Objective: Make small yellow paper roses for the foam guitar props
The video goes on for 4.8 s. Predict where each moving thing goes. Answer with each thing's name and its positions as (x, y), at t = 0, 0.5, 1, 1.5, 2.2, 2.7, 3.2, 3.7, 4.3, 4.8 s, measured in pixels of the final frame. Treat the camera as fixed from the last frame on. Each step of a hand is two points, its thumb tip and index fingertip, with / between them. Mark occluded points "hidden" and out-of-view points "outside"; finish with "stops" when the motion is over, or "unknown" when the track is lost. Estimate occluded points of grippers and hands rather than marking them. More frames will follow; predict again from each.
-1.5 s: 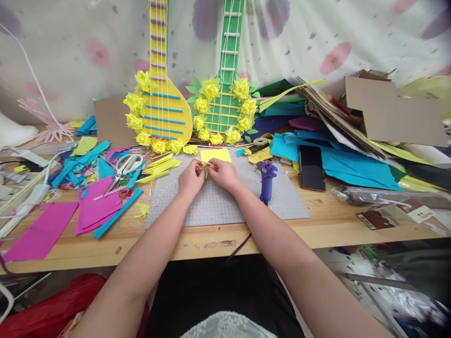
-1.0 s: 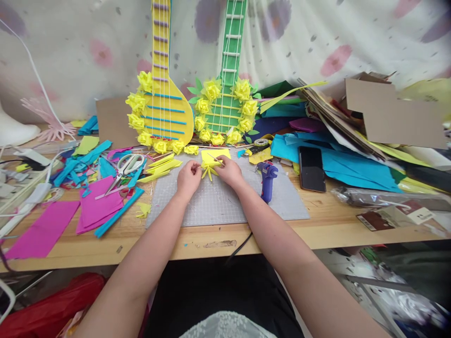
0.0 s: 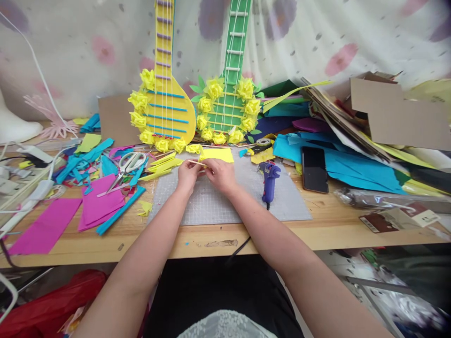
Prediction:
yellow paper flower cutout: (202, 165) (202, 163) (202, 160) (202, 158) (196, 157) (204, 156) (207, 159) (203, 165) (203, 164) (207, 163)
thin wooden stick: (197, 162) (199, 161) (205, 159) (213, 164) (197, 163) (200, 164) (200, 164) (195, 164) (191, 163) (190, 162)
left hand: (205, 162)/(198, 162) (206, 161)/(200, 162) (206, 161)/(200, 163) (197, 160)/(195, 158) (194, 157)/(192, 158) (204, 161)/(198, 159) (205, 166)/(198, 158) (204, 163)/(199, 160) (200, 162)/(189, 162) (198, 163)/(187, 162)
right hand: (206, 168)/(200, 165) (209, 168)/(200, 164) (210, 164)/(204, 162) (208, 163)/(209, 165) (202, 168)/(196, 162) (208, 164)/(206, 166) (208, 163)/(212, 165) (206, 165)/(214, 166) (202, 165)/(204, 166) (211, 164)/(213, 147)

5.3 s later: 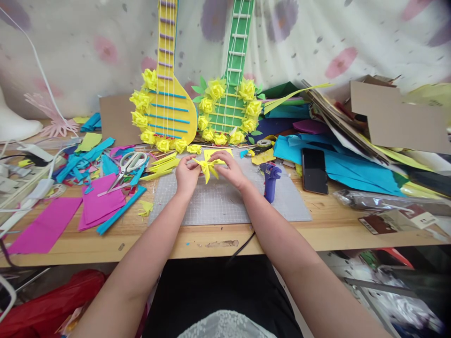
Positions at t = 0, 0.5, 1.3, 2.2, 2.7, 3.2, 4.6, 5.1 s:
thin wooden stick: (196, 161) (213, 173) (211, 174) hidden hidden hidden hidden hidden
left hand: (204, 165)/(196, 156) (208, 162)/(200, 158) (203, 156)/(189, 162) (199, 154)/(191, 164) (204, 165)/(205, 164) stops
right hand: (214, 166)/(210, 164) (214, 166)/(213, 162) (215, 154)/(208, 162) (204, 166)/(205, 167) (210, 163)/(211, 165) stops

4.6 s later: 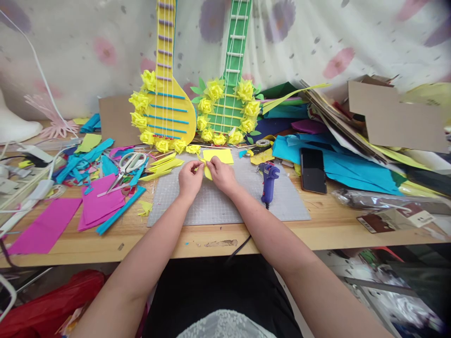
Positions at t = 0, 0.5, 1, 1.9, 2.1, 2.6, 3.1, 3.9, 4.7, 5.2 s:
yellow paper flower cutout: (206, 169) (207, 169) (204, 159) (203, 157) (204, 158) (207, 158) (208, 158) (203, 158) (197, 157) (198, 156)
thin wooden stick: hidden hidden (204, 165) hidden hidden (209, 172) (208, 173) (207, 174) (204, 164) (203, 165)
left hand: (204, 165)/(204, 165) (205, 166)/(204, 166) (201, 162)/(199, 164) (202, 164)/(201, 162) (202, 163)/(202, 163) (205, 164)/(202, 161) (208, 165)/(204, 164) (202, 163)/(196, 161) stops

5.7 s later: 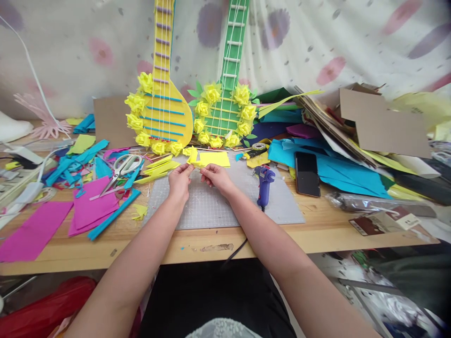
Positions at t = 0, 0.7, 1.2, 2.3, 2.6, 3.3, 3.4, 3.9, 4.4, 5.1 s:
yellow paper flower cutout: (194, 161) (195, 163) (195, 165) (207, 164) (205, 164) stops
thin wooden stick: (200, 168) (202, 172) (218, 155) (215, 156) (215, 157) (209, 160) (210, 161) (210, 160) (205, 163) (207, 161)
left hand: (196, 164)/(192, 166) (194, 163)/(188, 162) (191, 165)/(189, 162) (199, 171)/(204, 166) (198, 170)/(202, 166) (199, 173)/(203, 168) (199, 173)/(204, 168) (206, 177)/(206, 167) (202, 171)/(203, 170) (201, 172)/(202, 175)
right hand: (200, 169)/(205, 174) (202, 173)/(205, 175) (216, 161)/(215, 159) (211, 167)/(213, 167) (211, 166)/(214, 167) (209, 165)/(212, 175) (209, 168)/(213, 176) (209, 169)/(211, 173) (207, 171)/(208, 174) (210, 170)/(210, 171)

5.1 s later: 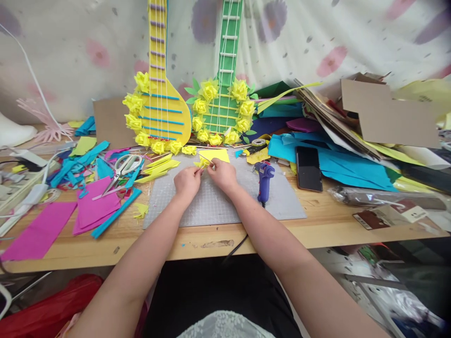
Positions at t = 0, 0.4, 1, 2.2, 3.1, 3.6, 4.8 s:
left hand: (201, 170)/(202, 172) (200, 174)/(202, 169) (197, 167)/(199, 167) (198, 168)/(200, 165) stops

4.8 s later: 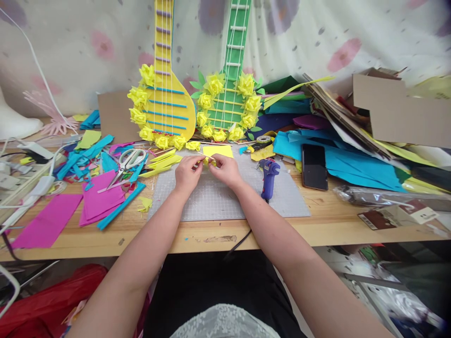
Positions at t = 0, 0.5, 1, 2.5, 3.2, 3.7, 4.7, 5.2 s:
yellow paper flower cutout: (209, 161) (208, 161) (209, 161) (206, 168) (209, 166) (210, 166) (207, 169) (215, 149)
thin wooden stick: hidden hidden hidden (209, 164) (213, 150) (216, 151) (215, 152) (216, 157)
left hand: (201, 162)/(205, 158) (201, 162)/(204, 158) (201, 163)/(205, 158) (201, 162)/(202, 164) (203, 166)/(202, 165) (201, 168)/(203, 167) (198, 162)/(197, 167) (200, 159)/(197, 162)
right hand: (210, 164)/(208, 163) (208, 164)/(208, 164) (210, 164)/(209, 162) (204, 167)/(208, 166) (208, 160)/(212, 162) (207, 159)/(214, 164) (211, 160)/(216, 165) (217, 157)/(217, 159)

